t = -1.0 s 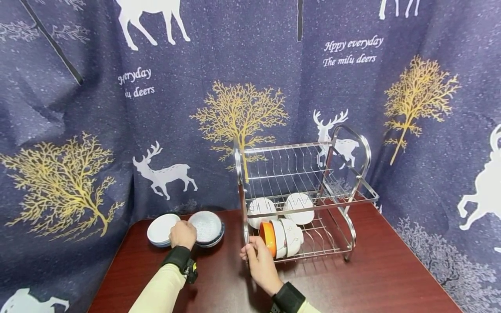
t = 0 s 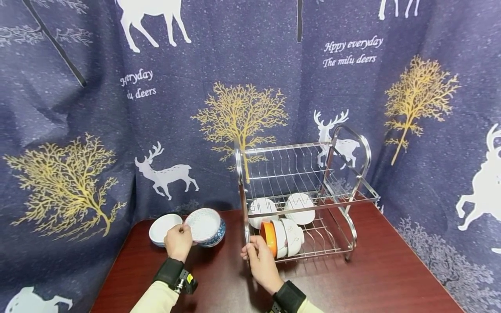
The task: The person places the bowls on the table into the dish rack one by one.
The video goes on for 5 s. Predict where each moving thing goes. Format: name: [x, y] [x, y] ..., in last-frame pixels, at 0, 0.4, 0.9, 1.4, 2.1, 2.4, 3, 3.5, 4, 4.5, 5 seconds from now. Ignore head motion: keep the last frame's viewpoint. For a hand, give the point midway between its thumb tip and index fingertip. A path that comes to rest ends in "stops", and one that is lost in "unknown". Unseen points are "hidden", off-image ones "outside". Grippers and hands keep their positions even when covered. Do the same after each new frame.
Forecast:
pale patterned bowl with pink rim: [203, 225] [207, 230] [210, 237] [215, 245] [224, 258] [229, 260] [235, 259] [242, 258] [259, 246] [279, 239] [298, 233]
left hand: [185, 228] [188, 230] [190, 236] [195, 242] [204, 251] [209, 252] [215, 251] [222, 249] [233, 245] [246, 249] [249, 251]
right hand: [245, 245] [246, 245] [246, 245] [246, 245] [246, 243] [246, 247] [250, 252] [257, 249] [273, 235] [295, 228] [315, 225]

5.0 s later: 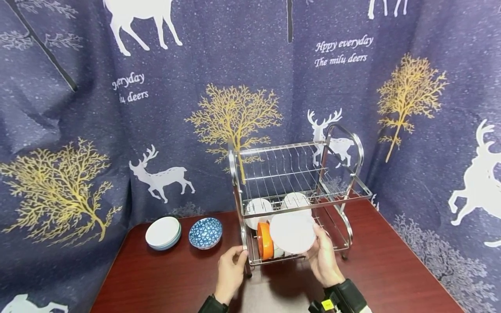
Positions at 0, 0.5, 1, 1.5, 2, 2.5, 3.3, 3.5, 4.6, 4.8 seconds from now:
pale patterned bowl with pink rim: [293, 232] [307, 224] [310, 218] [312, 222] [302, 229] [297, 232] stops
right hand: [310, 224] [325, 224] [325, 222] [317, 224] [304, 230] [298, 232] [301, 231] [301, 231] [296, 223] [288, 224]

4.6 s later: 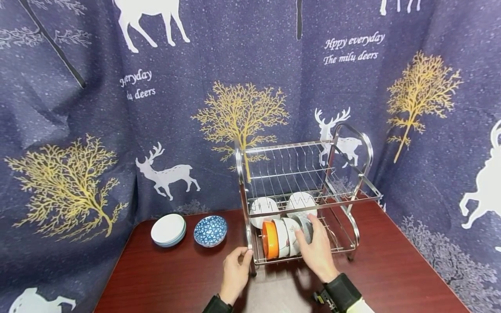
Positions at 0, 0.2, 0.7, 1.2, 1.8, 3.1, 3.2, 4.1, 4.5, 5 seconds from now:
blue and white patterned bowl: [211, 231] [211, 231] [211, 231] [211, 231] [211, 231] [210, 231] [210, 231] [212, 235] [215, 241] [220, 248]
left hand: [251, 253] [251, 254] [250, 255] [243, 255] [219, 250] [203, 244] [202, 244] [204, 248] [206, 254] [210, 260]
right hand: [302, 223] [294, 224] [272, 233] [255, 241] [248, 241] [248, 248] stops

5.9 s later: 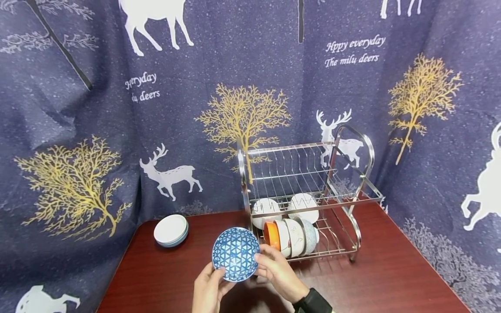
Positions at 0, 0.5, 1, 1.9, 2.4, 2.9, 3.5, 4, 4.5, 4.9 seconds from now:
blue and white patterned bowl: [236, 254] [242, 252] [258, 245] [294, 229] [316, 222] [326, 218] [330, 223] [318, 229] [315, 232] [317, 234]
left hand: [222, 266] [229, 262] [238, 256] [253, 254] stops
right hand: [251, 255] [257, 252] [273, 243] [310, 229] [333, 229] [340, 225] [333, 227] [319, 230] [316, 231] [321, 231]

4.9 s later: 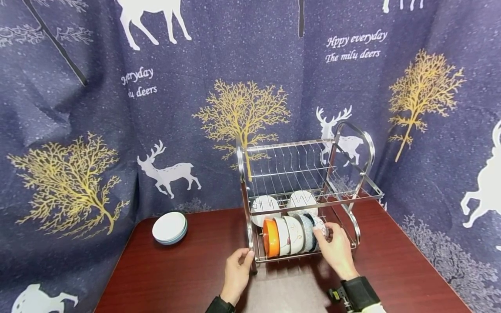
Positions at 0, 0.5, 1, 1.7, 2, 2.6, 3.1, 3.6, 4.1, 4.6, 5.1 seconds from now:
left hand: [253, 254] [252, 254] [252, 255] [251, 254] [249, 254] [228, 251] [189, 243] [167, 242] [159, 241] [158, 242] [154, 239]
right hand: [321, 229] [323, 227] [312, 218] [279, 221] [265, 224] [249, 232] [245, 236] [249, 238] [247, 245] stops

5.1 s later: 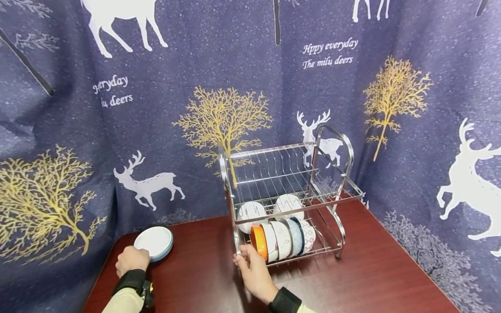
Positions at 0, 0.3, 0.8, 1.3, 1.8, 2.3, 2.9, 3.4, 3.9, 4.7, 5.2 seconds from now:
plain white bowl: [153, 242] [153, 238] [154, 236] [170, 238] [187, 248] [203, 258] [221, 263] [231, 263] [241, 257] [273, 239] [298, 231]
left hand: [135, 255] [135, 254] [138, 253] [153, 253] [169, 259] [185, 267] [203, 267] [213, 265] [216, 260] [238, 256] [238, 257]
right hand: [235, 256] [235, 256] [235, 256] [236, 255] [235, 256] [235, 253] [240, 250] [246, 253] [254, 246] [289, 227] [313, 220]

